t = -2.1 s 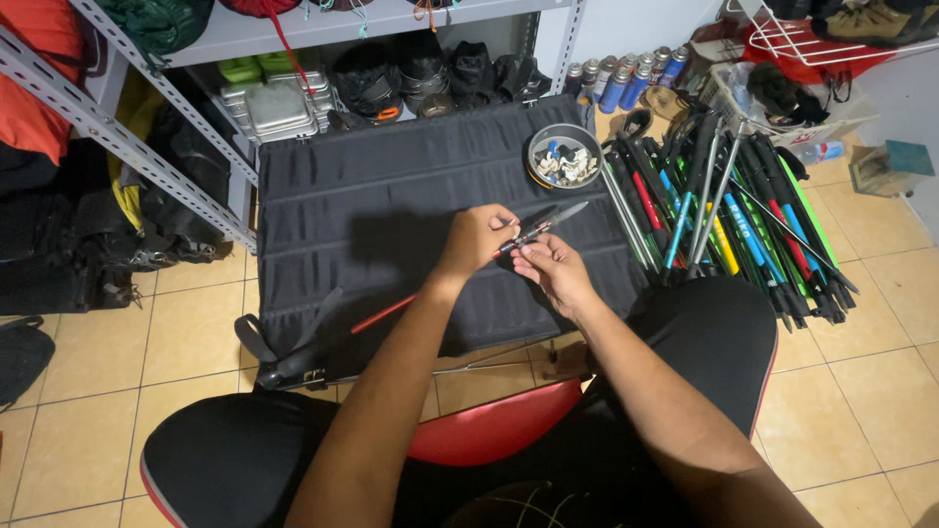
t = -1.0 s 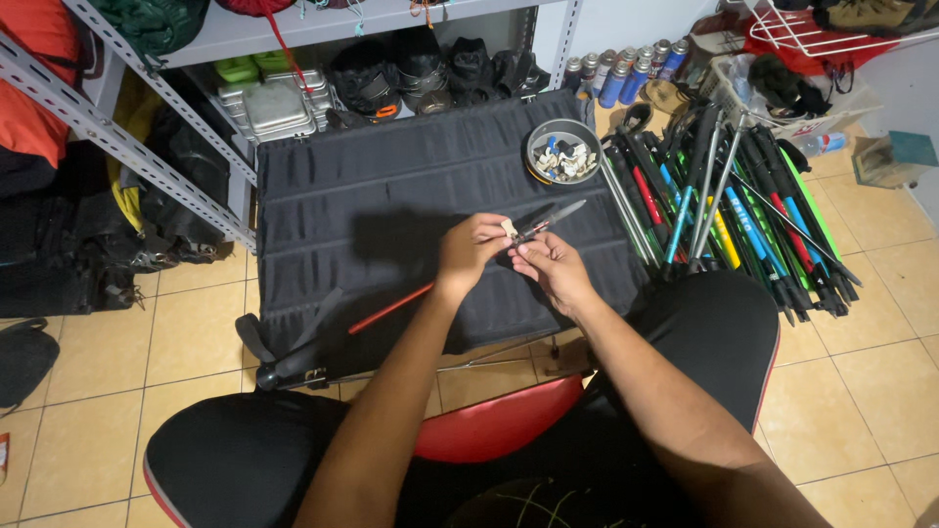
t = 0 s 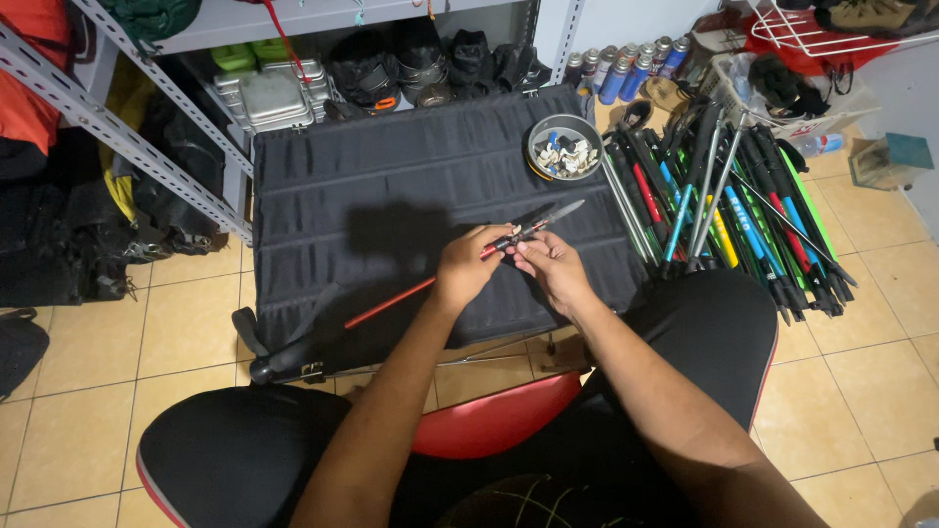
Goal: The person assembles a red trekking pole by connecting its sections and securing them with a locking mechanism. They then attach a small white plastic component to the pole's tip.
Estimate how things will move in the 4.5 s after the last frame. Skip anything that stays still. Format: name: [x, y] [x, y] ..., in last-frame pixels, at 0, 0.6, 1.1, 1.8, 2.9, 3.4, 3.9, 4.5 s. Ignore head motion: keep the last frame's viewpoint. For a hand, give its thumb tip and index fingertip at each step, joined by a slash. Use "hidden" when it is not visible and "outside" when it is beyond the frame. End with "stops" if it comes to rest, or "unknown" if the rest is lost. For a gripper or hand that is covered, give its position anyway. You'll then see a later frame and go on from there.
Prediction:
left hand: [503, 253]/[515, 229] [502, 250]/[513, 225] [502, 250]/[509, 229] [502, 250]/[508, 231] [490, 257]/[496, 239] stops
right hand: [518, 246]/[521, 234] [520, 254]/[526, 245] [522, 251]/[524, 245] [522, 249]/[524, 241] [510, 261]/[503, 258] stops

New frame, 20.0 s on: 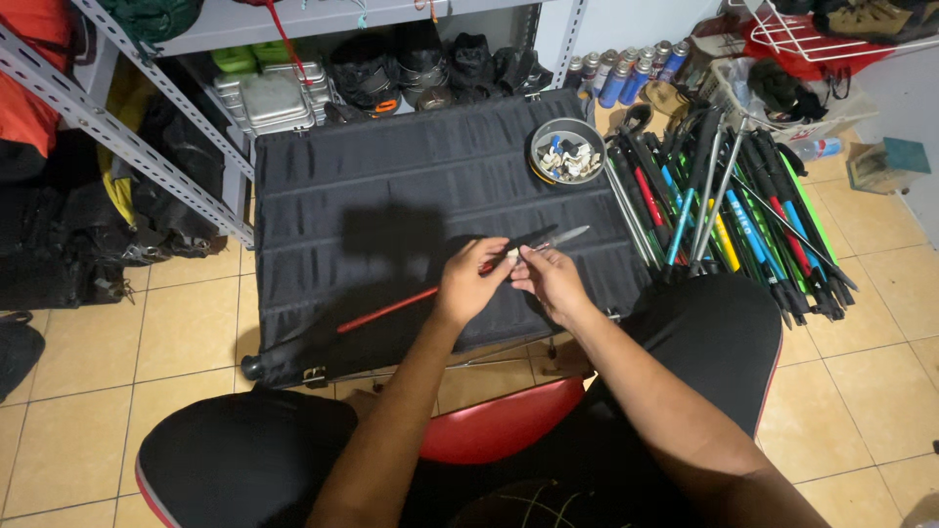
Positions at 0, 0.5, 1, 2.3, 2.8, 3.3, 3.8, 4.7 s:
left hand: [512, 261]/[508, 242] [514, 245]/[510, 246] [506, 245]/[504, 254] [500, 255]/[510, 242] [491, 265]/[511, 241] stops
right hand: [521, 247]/[521, 258] [521, 249]/[518, 253] [516, 251]/[515, 257] [511, 257]/[500, 268] [511, 257]/[505, 270] [513, 263]/[507, 270] [519, 266]/[517, 273] [509, 271]/[519, 266]

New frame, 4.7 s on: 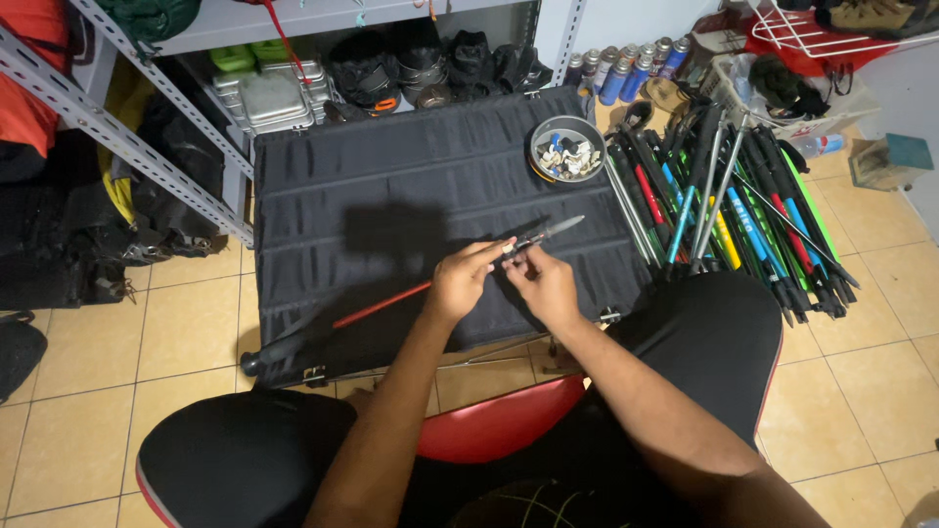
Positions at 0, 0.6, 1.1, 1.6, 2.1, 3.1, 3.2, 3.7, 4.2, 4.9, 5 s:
red trekking pole: [418, 287] [418, 288] [417, 288] [420, 295] [412, 300] [398, 303] [412, 296] [416, 291] [407, 297] [392, 298] [392, 298]
small white plastic lock lever: [508, 248] [507, 247] [506, 246] [511, 255] [509, 261] [507, 254] [509, 250] [503, 256] [489, 259] stops
left hand: [493, 263]/[514, 243] [494, 264]/[515, 241] [494, 266]/[513, 239] [513, 261]/[512, 253] [509, 251]/[504, 257] [506, 243]/[503, 255] [511, 247]/[502, 239] [497, 266]/[500, 247] [480, 272]/[485, 253] stops
right hand: [508, 269]/[517, 264] [507, 269]/[517, 266] [507, 266]/[519, 266] [517, 245]/[517, 257] [515, 250]/[518, 258] [514, 245]/[516, 249] [516, 243]/[518, 251] [537, 233]/[537, 245] [549, 237]/[553, 233] [558, 168]/[562, 151] [559, 175]/[563, 156]

